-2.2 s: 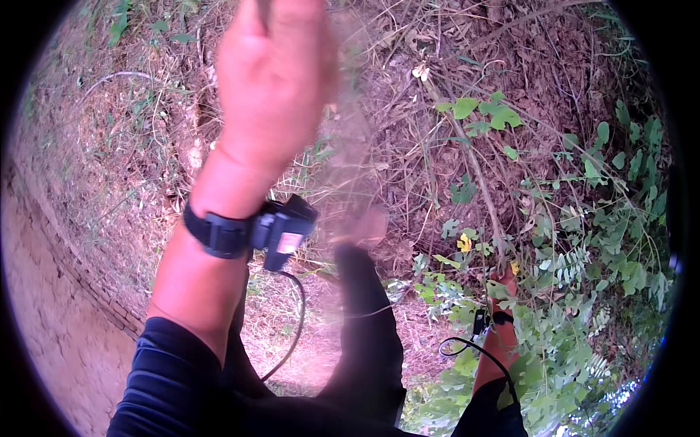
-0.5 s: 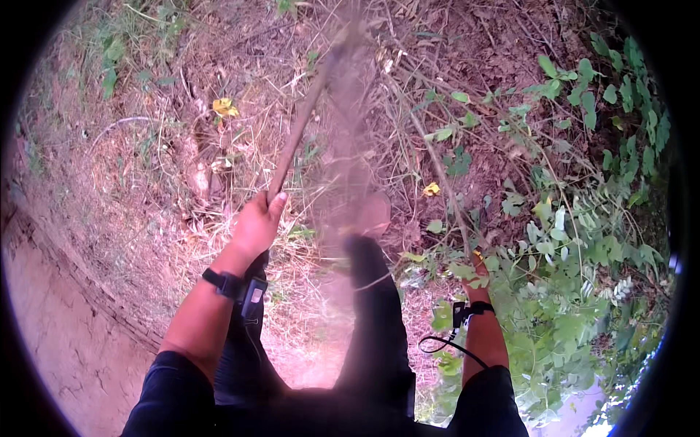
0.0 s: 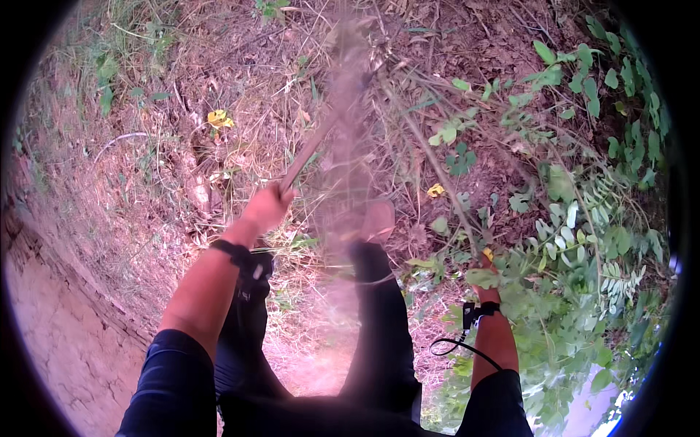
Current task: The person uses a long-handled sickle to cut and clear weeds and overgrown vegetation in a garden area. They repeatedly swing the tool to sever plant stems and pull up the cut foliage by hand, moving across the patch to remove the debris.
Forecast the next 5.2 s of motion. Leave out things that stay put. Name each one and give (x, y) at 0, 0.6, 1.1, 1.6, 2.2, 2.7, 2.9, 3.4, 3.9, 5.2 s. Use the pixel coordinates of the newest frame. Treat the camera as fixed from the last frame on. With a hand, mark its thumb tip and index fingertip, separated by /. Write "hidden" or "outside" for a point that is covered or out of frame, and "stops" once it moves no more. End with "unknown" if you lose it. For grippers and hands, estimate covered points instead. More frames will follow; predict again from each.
long-handled sickle: (329, 123) (336, 63) outside (327, 68) (332, 98) outside outside hidden hidden outside
forked leafy sapling with a yellow flower: (479, 253) (472, 257) (466, 258) (462, 262) (458, 277) (443, 316) (436, 320) (409, 322) (365, 323) outside
left hand: (301, 189)/(284, 193) (319, 152)/(305, 153) (250, 50)/(258, 81) (273, 183)/(262, 190) (275, 198)/(262, 202) (193, 250)/(187, 260) (126, 300)/(130, 302) (30, 301)/(35, 272) unknown
right hand: (475, 282)/(476, 276) (466, 288)/(473, 280) (462, 286)/(468, 278) (456, 280)/(462, 271) (461, 292)/(468, 280) (457, 344)/(466, 331) (455, 361)/(464, 346) (424, 404)/(439, 393) outside outside

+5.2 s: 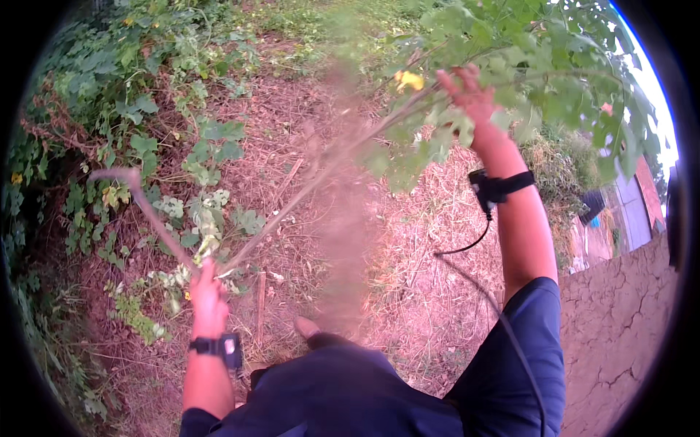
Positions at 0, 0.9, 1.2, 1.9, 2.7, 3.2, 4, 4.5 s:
long-handled sickle: (151, 216) (258, 261) (218, 393) (210, 433) (185, 399) (160, 367) (152, 335) (151, 337)
forked leafy sapling with a yellow flower: (432, 90) (461, 179) (461, 179) hidden hidden hidden hidden hidden
bunch of thin stems with small oval leaves: hidden hidden (138, 193) (138, 193) (161, 226) (192, 217) (253, 217) (253, 217)
left hand: (205, 261)/(211, 266) (239, 336)/(234, 333) (257, 436)/outside outside (216, 414)/(223, 417) (185, 386)/(190, 388) (172, 348)/(178, 350) (170, 350)/(178, 353)
right hand: (454, 113)/(446, 78) (380, 298)/(381, 286) (327, 297)/(329, 286) (211, 360)/(207, 344) (120, 299)/(116, 293) (142, 265)/(146, 264) (200, 250)/(203, 248) (199, 250)/(202, 248)

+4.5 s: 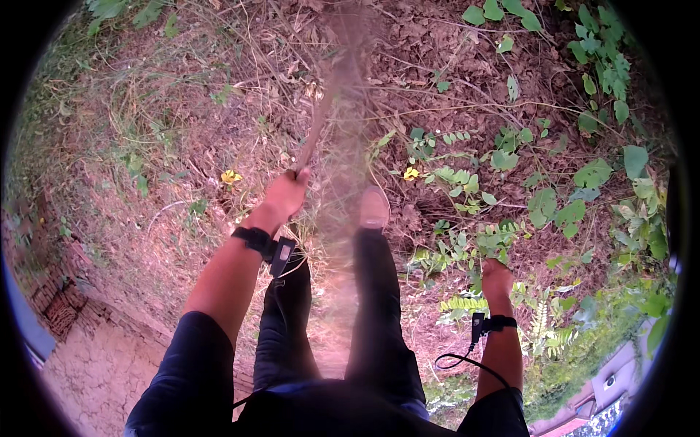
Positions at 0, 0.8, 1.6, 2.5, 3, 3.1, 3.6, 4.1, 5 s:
long-handled sickle: (325, 107) (314, 24) (345, 73) (243, 142) (196, 206) (190, 213) (202, 249) (217, 197) (226, 58)
bunch of thin stems with small oval leaves: (490, 253) (485, 261) (480, 273) (530, 351) (646, 192) (624, 145) outside (502, 32) (493, 152)
left hand: (306, 177)/(303, 192) (294, 132)/(297, 142) (315, 162)/(305, 169) (241, 243)/(246, 252) (215, 281)/(223, 288) (210, 288)/(220, 295) (228, 310)/(239, 319) (234, 288)/(242, 300) (249, 144)/(260, 159)
right hand: (485, 264)/(486, 266) (481, 268)/(483, 268) (473, 278)/(473, 280) (527, 387)/(525, 387) unknown

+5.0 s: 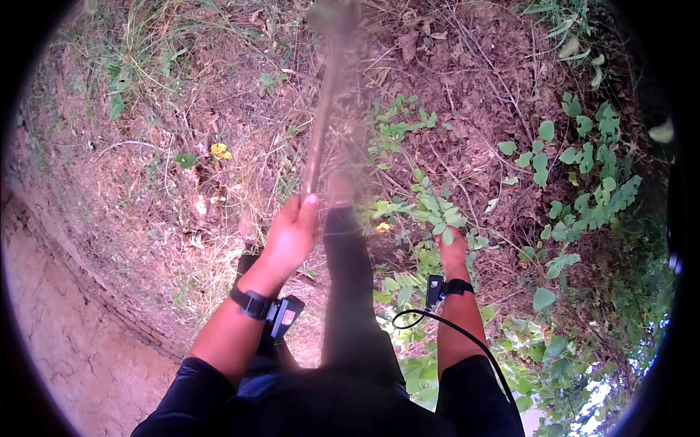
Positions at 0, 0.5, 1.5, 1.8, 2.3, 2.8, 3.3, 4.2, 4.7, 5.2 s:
long-handled sickle: (329, 82) (321, 125) (313, 104) (343, 136) (258, 113) (260, 108) (290, 112) (307, 197) (296, 204) (178, 199)
bunch of thin stems with small oval leaves: (443, 224) (443, 223) (444, 238) (473, 285) (512, 289) (463, 176) (436, 158) (397, 78) (430, 85) (506, 213)
left hand: (314, 197)/(314, 212) (311, 220)/(315, 234) (316, 210)/(310, 214) (310, 231)/(301, 235) (250, 214)/(248, 224) (250, 201)/(244, 195) (277, 203)/(267, 194) (257, 296)/(249, 276) (245, 308)/(237, 290) (157, 297)/(153, 284)
right hand: (440, 231)/(438, 230) (443, 232)/(440, 237) (443, 238)/(438, 244) (469, 290)/(465, 295) (507, 301)/(501, 306) (451, 179)/(451, 178) (419, 156)/(425, 156) (362, 81)/(414, 73) (408, 93)/(426, 84) (486, 256)/(497, 248)

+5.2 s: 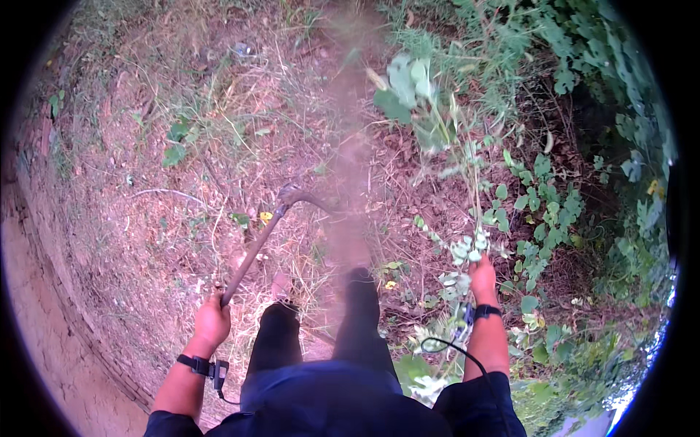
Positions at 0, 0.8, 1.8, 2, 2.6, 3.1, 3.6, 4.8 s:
long-handled sickle: (269, 229) (191, 308) (230, 336) (217, 340) (245, 359) (321, 398) (280, 408) (384, 368)
bunch of thin stems with small oval leaves: (479, 243) (458, 335) (419, 360) (402, 342) (410, 381) outside outside outside
left hand: (225, 308)/(222, 297) (179, 362)/(178, 362) (192, 372)/(193, 374) (184, 376)/(186, 377) (210, 380)/(211, 387) (278, 409)/(276, 412) (251, 419)/(252, 420) (351, 393)/(348, 389)
right hand: (472, 264)/(478, 260) (445, 398)/(452, 393) outside outside outside outside outside (380, 424)/(384, 414)

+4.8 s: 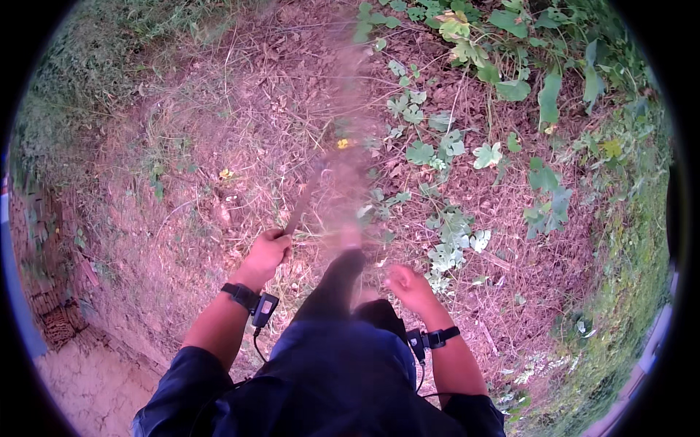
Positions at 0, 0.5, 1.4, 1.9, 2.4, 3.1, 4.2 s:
long-handled sickle: (308, 188) (316, 114) (403, 206) (378, 180) (540, 302) (473, 213) (546, 358)
trailing vine with lobed leaves: (432, 144) (432, 144) (445, 191) (446, 181) (492, 281) (529, 273) (509, 310)
left hand: (289, 237)/(291, 237) (318, 146)/(316, 144) (389, 278)/(388, 266) (321, 288)/(318, 283) (336, 305)/(330, 298) (321, 305)/(315, 299) (332, 310)/(327, 305)
right hand: (388, 284)/(392, 269) (413, 315)/(414, 308) (408, 255)/(414, 260) (402, 216)/(406, 222) (540, 339)/(542, 341) (496, 270)/(499, 272) (528, 383)/(524, 392)

